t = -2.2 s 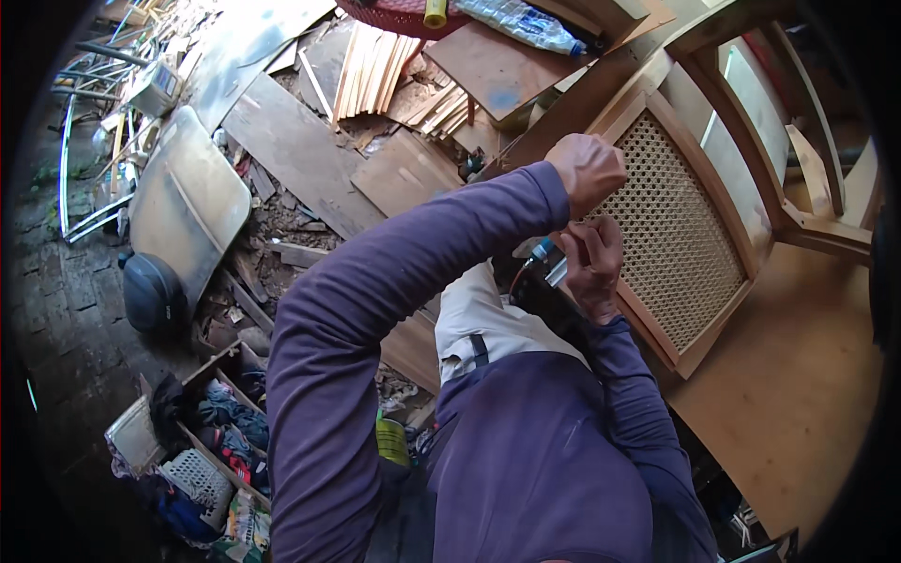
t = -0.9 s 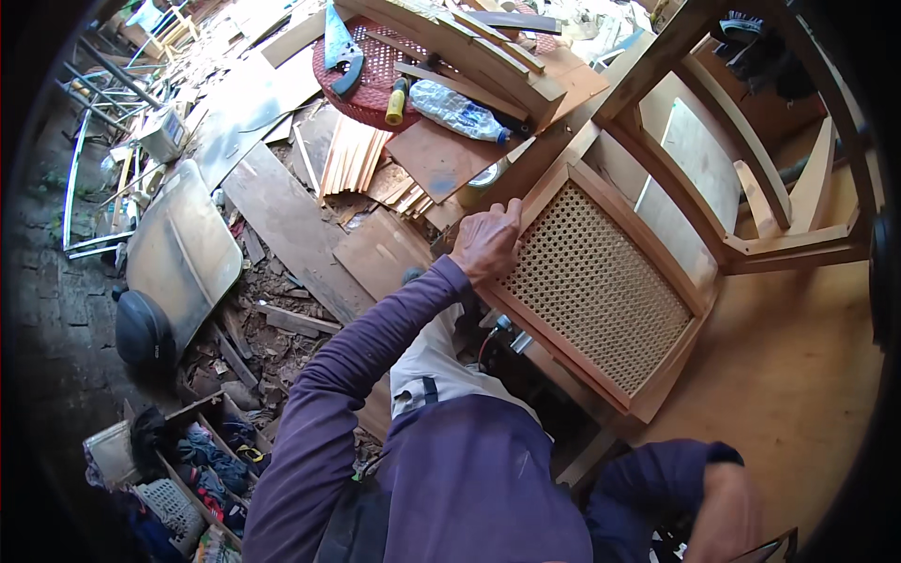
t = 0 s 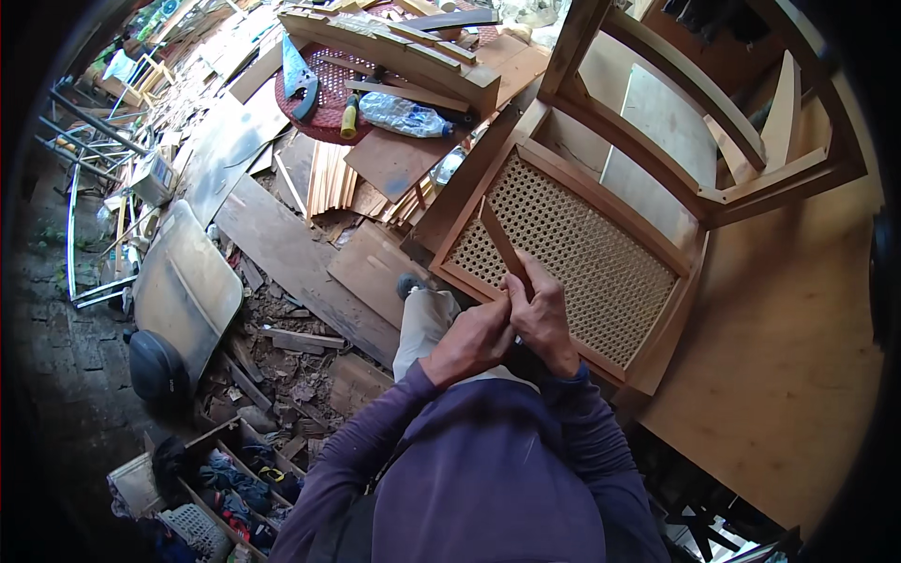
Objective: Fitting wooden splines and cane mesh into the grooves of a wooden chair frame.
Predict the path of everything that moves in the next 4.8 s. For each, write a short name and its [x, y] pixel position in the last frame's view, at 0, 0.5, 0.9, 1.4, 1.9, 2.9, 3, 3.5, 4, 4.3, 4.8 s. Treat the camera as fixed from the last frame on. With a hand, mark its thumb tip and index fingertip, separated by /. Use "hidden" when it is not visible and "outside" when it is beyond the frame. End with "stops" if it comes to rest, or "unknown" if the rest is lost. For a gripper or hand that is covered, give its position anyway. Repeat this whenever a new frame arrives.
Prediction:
thin wooden strip with mitred ends: [507, 255] [491, 224] [473, 207] [488, 199] [484, 201] [492, 196] [493, 194] [482, 194] [485, 201] [492, 200] [491, 217]
left hand: [513, 322]/[511, 306] [456, 261]/[457, 243] [444, 254]/[440, 237] [464, 245]/[473, 213] [465, 247]/[471, 218] [476, 230]/[482, 200] [477, 226]/[483, 199] [468, 226]/[483, 194] [473, 232]/[486, 198] [478, 231]/[490, 199] [477, 218]/[463, 195]
right hand: [510, 278]/[511, 252] [521, 213]/[524, 185] [543, 179]/[548, 168] [541, 177]/[546, 169] [538, 182]/[542, 168] [479, 287]/[478, 277] [481, 288]/[479, 278] [473, 287]/[476, 281] [474, 288]/[475, 281] [484, 282]/[484, 272] [504, 221]/[486, 204]

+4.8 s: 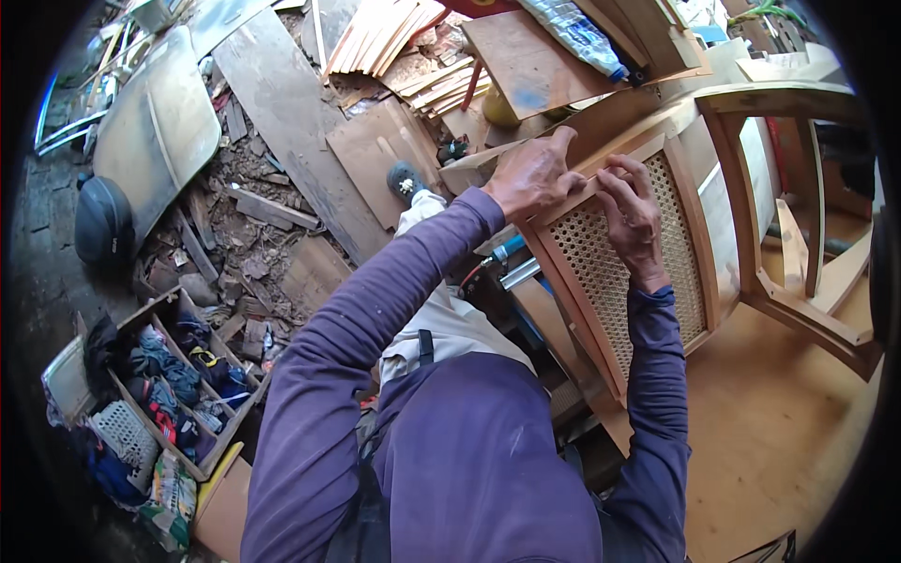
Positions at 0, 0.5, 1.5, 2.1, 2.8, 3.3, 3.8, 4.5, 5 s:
thin wooden strip with mitred ends: [591, 183] [592, 190] [593, 194] [589, 184] [593, 169] [590, 173] [593, 171] stops
left hand: [576, 175]/[567, 138] [518, 241]/[507, 213] [518, 238]/[508, 217] [507, 226]/[500, 210] [552, 208]/[577, 177] [549, 210]/[580, 183] [549, 210]/[580, 184] [552, 201]/[575, 177] [554, 199]/[575, 176]
right hand: [602, 194]/[598, 169] [604, 193]/[601, 176] [602, 199]/[599, 179] [595, 193]/[596, 175] [592, 186]/[601, 174] [655, 179]/[669, 174] [657, 178]/[669, 177] [648, 167]/[662, 173] [648, 167]/[662, 172]

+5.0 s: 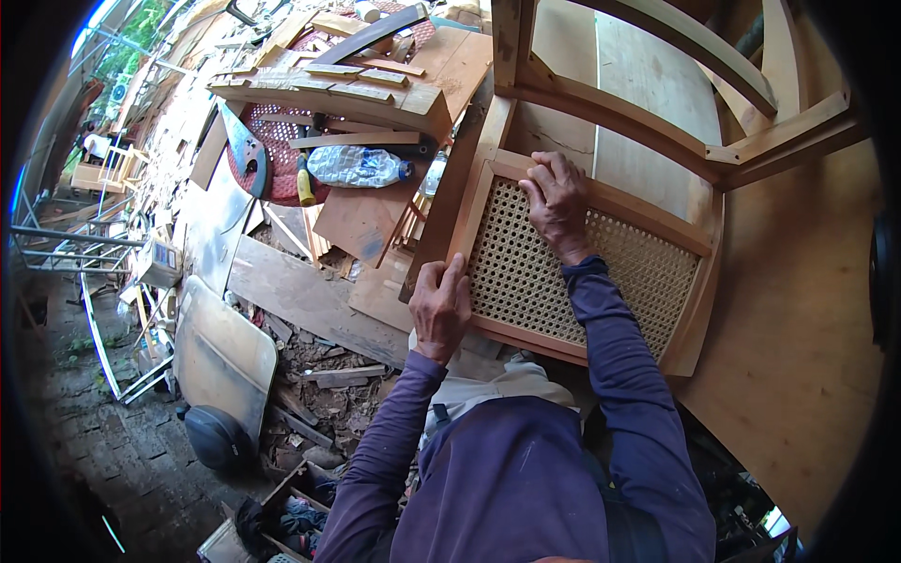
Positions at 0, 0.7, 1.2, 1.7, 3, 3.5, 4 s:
thin wooden strip with mitred ends: [469, 232] [441, 273] [509, 219] [468, 223] [477, 224] [470, 224] [418, 285]
left hand: [462, 279]/[459, 254] [426, 322]/[415, 294] [491, 281]/[476, 266] [467, 260]/[448, 247] [474, 263]/[470, 257] [463, 269]/[452, 266] [449, 341]/[439, 321]
right hand: [521, 183]/[531, 177] [484, 286]/[472, 268] [491, 235]/[482, 226] [474, 332]/[474, 311] [482, 322]/[484, 310] [479, 318]/[482, 311] [473, 324]/[477, 306]

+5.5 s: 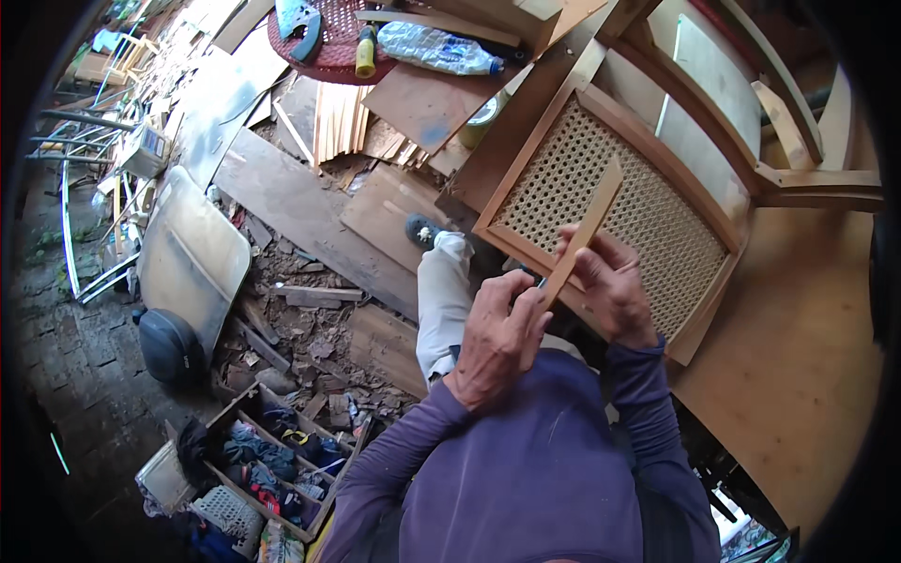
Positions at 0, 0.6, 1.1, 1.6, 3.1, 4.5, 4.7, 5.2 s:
thin wooden strip with mitred ends: [581, 236] [530, 185] [536, 153] [532, 155] [541, 149] [542, 161] stops
left hand: [538, 317]/[536, 297] [510, 239]/[518, 203] [520, 195]/[532, 159] [518, 194]/[529, 161] [533, 179]/[538, 149] [513, 172]/[539, 159] [521, 179]/[542, 161] [513, 182]/[541, 160]
right hand: [578, 254]/[563, 234] [600, 170]/[612, 141] [600, 125]/[609, 119] [594, 128]/[601, 123] [525, 246]/[528, 239] [524, 253]/[535, 247] [532, 255]/[542, 251] [525, 252]/[538, 249]

